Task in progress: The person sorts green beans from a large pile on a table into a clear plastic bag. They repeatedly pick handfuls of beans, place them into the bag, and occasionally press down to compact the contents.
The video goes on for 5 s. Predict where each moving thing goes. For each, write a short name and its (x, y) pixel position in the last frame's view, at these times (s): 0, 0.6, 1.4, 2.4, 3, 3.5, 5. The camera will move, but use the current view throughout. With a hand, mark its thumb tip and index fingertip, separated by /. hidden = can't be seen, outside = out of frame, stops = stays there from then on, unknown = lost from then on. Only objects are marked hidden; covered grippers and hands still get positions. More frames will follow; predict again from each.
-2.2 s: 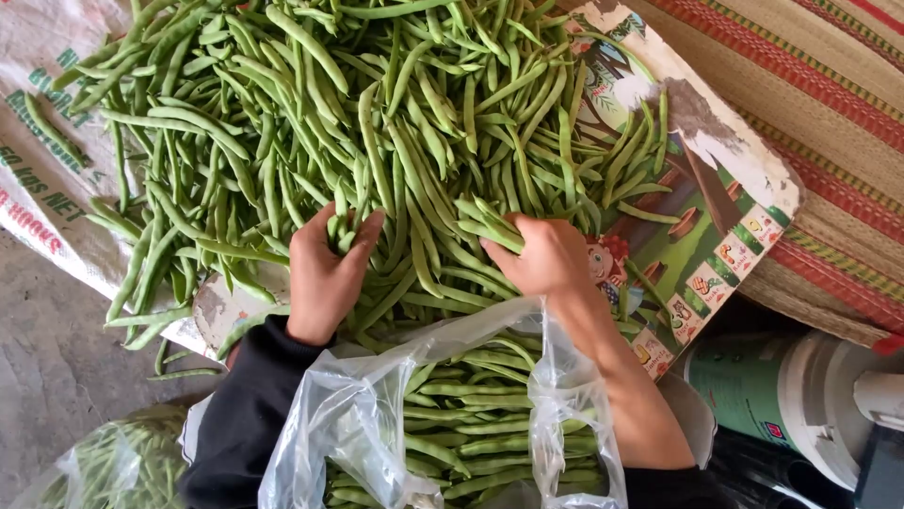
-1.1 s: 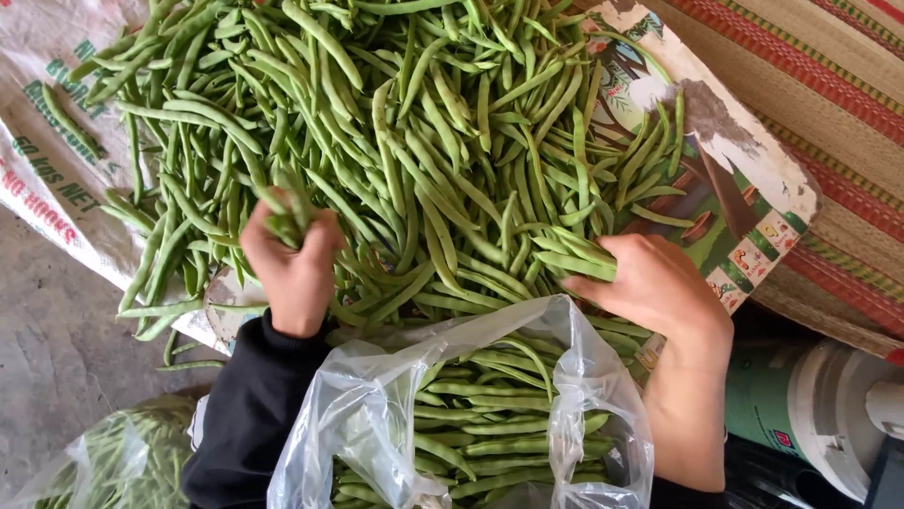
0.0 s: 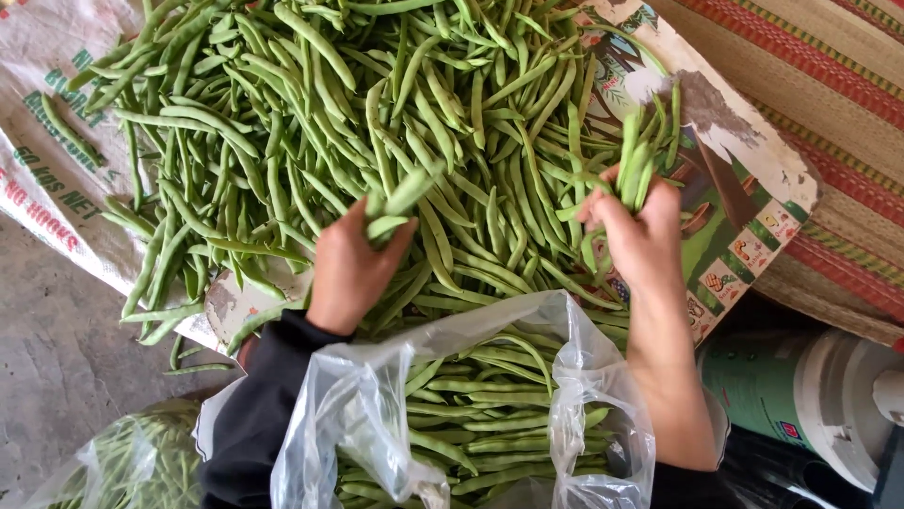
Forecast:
handful of green beans: (388, 212) (392, 213) (300, 368) (227, 218) outside outside (426, 329)
handful of green beans: (633, 173) (586, 198) (567, 183) (591, 188) (644, 477) outside (479, 335)
left hand: (422, 226)/(396, 223) (411, 248)/(390, 228) (318, 292)/(326, 330) (281, 178)/(284, 181) (662, 487)/outside outside (403, 341)/(410, 303)
right hand: (592, 203)/(590, 203) (565, 213)/(560, 205) (538, 194)/(554, 215) (553, 198)/(572, 216) (615, 500)/(631, 495) outside (522, 363)/(508, 336)

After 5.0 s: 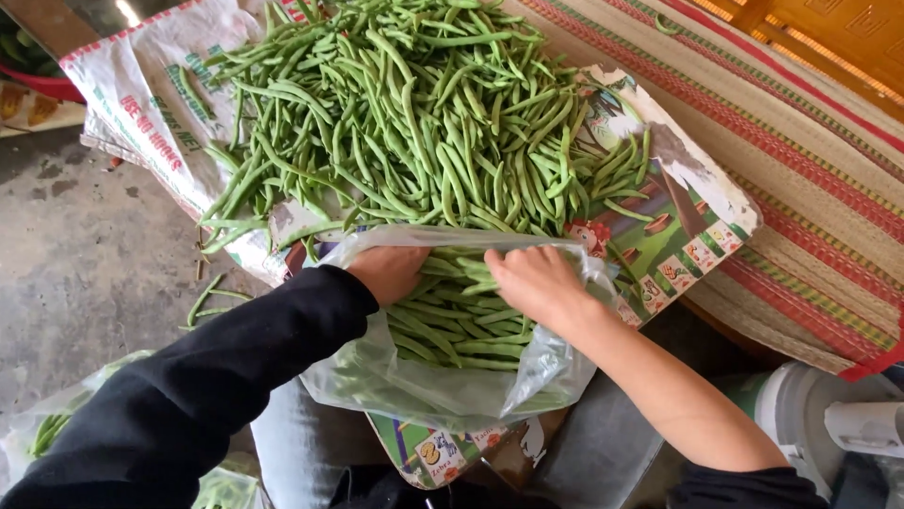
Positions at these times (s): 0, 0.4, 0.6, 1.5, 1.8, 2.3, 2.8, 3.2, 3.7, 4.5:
left hand: (416, 271)/(426, 244) (437, 284)/(434, 245) (454, 272)/(449, 236) (483, 302)/(471, 233) (482, 311)/(469, 241) (455, 371)/(458, 271) (452, 374)/(455, 283) (417, 436)/(411, 342) (375, 434)/(365, 389) (296, 358)/(321, 330)
right hand: (508, 294)/(499, 272) (499, 271)/(478, 253) (491, 283)/(468, 262) (471, 299)/(472, 250) (477, 312)/(479, 253) (479, 356)/(479, 283) (476, 353)/(472, 289) (504, 399)/(505, 325) (575, 423)/(584, 404) (611, 451)/(631, 440)

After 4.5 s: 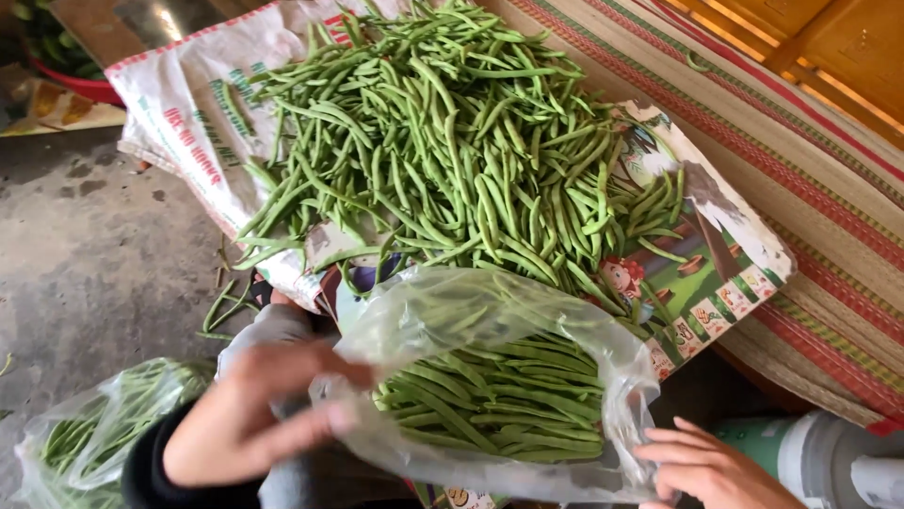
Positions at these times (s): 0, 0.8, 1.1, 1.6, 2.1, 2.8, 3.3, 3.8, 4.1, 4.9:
left hand: (358, 421)/(378, 388) (503, 380)/(505, 307) (404, 233)/(399, 192) (288, 239)/(268, 222) (280, 254)/(258, 200) (279, 220)/(267, 212) (390, 225)/(404, 188) (361, 229)/(359, 172) (448, 291)/(451, 254) (466, 352)/(465, 305)
right hand: outside/(667, 502) (496, 387)/(505, 303) (557, 244)/(568, 216) (584, 213)/(606, 204) (586, 216)/(608, 199) (583, 215)/(605, 197) (583, 217)/(603, 199) (518, 216)/(529, 188) (475, 309)/(481, 278) (489, 354)/(522, 304)

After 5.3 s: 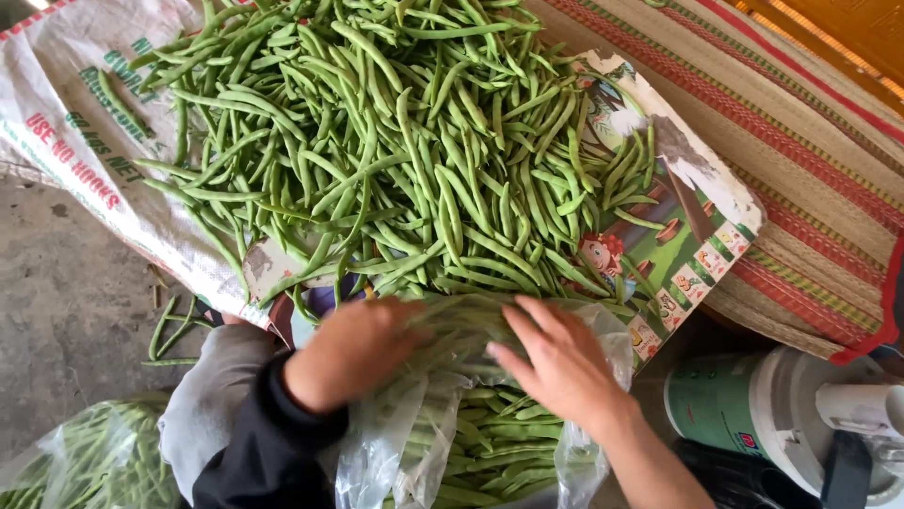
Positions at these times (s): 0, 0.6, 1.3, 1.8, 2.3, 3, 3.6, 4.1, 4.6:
handful of green beans: hidden (403, 263) (407, 243) (418, 264) (402, 252) (313, 248) (422, 276) (322, 248) (302, 255)
handful of green beans: hidden hidden (480, 265) (458, 247) (462, 256) (554, 286) (457, 251) (451, 247) (514, 225)
left hand: (433, 330)/(430, 326) (405, 285)/(411, 288) (403, 263)/(407, 249) (428, 282)/(413, 251) (385, 282)/(389, 272) (357, 232)/(364, 230) (410, 295)/(420, 271) (351, 240)/(366, 250) (371, 253)/(359, 263)
right hand: (491, 348)/(503, 309) (461, 304)/(469, 297) (469, 260)/(468, 232) (453, 264)/(464, 251) (457, 270)/(470, 265) (524, 238)/(516, 267) (450, 251)/(460, 235) (452, 258)/(465, 246) (493, 222)/(488, 233)

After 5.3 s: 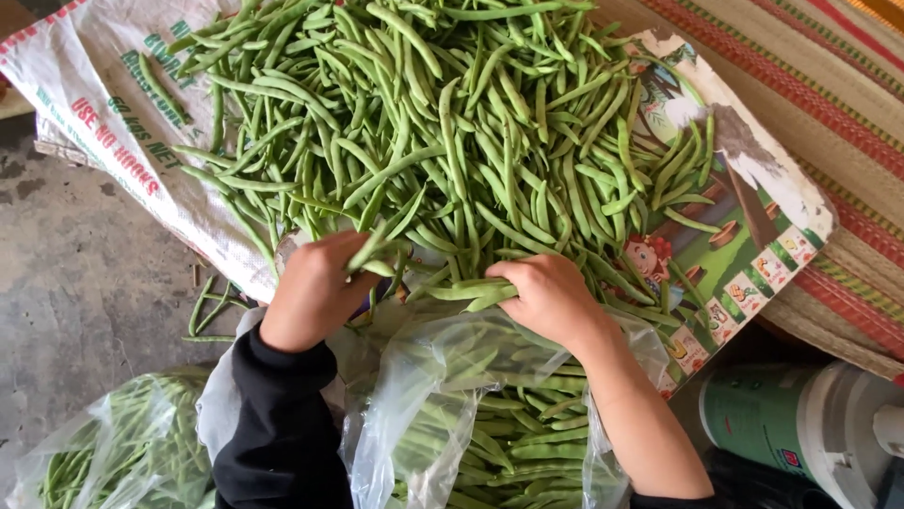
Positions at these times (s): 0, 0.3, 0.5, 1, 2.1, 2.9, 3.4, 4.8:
handful of green beans: (370, 254) (304, 240) (360, 279) (361, 285) (322, 258) outside outside outside
handful of green beans: (480, 291) (486, 288) (488, 272) (467, 294) (537, 265) (668, 419) outside hidden
left hand: (381, 269)/(380, 251) (334, 260)/(323, 238) (373, 307)/(359, 286) (368, 312)/(362, 293) (364, 258)/(352, 263) outside outside outside
right hand: (499, 296)/(489, 285) (503, 313)/(505, 301) (502, 289)/(507, 277) (467, 286)/(476, 282) (511, 250)/(526, 261) (605, 415)/(595, 442) outside outside

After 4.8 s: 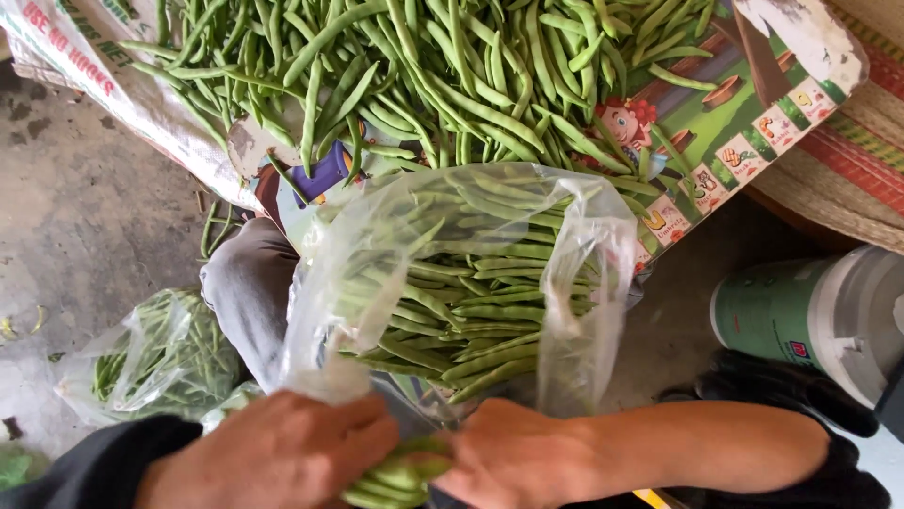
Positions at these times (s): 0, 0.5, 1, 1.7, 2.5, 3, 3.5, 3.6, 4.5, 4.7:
clear plastic bag of green beans: (459, 304) (456, 303) (454, 316) (462, 316) (477, 313) (470, 293) stops
handful of green beans: (393, 475) (553, 361) (437, 380) (433, 378) hidden hidden hidden hidden hidden hidden
few green beans: hidden hidden hidden hidden hidden hidden (353, 26) (346, 54) (343, 54) (347, 72)
left hand: (385, 474)/(389, 454) (562, 388)/(556, 363) (416, 390)/(421, 385) (414, 410)/(404, 416) (344, 415)/(305, 402) (317, 93)/(308, 70) (354, 49)/(352, 30) (343, 78)/(342, 65) (363, 55)/(339, 73) (379, 80)/(367, 84)
right hand: outside/(418, 478) (436, 497)/(453, 504) outside/(467, 506) outside/(487, 498) (617, 438)/(632, 345) (645, 84)/(639, 55) (570, 48)/(573, 42) (610, 26)/(607, 19) (569, 71)/(576, 44) (528, 90)/(540, 50)

